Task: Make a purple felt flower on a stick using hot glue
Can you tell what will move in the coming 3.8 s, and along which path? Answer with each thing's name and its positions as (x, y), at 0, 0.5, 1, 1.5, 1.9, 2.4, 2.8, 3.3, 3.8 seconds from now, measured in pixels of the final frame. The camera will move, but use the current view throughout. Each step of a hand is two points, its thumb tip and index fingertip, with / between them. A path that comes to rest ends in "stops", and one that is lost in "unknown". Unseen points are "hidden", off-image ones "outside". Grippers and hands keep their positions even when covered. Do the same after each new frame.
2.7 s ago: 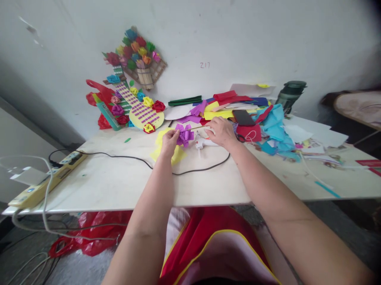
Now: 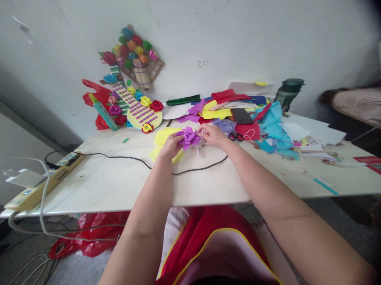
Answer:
right hand: (198, 135)/(196, 132) (201, 134)/(201, 135) (204, 132)/(204, 136) (206, 132)/(206, 135) (206, 133)/(210, 139) (203, 136)/(206, 139) stops

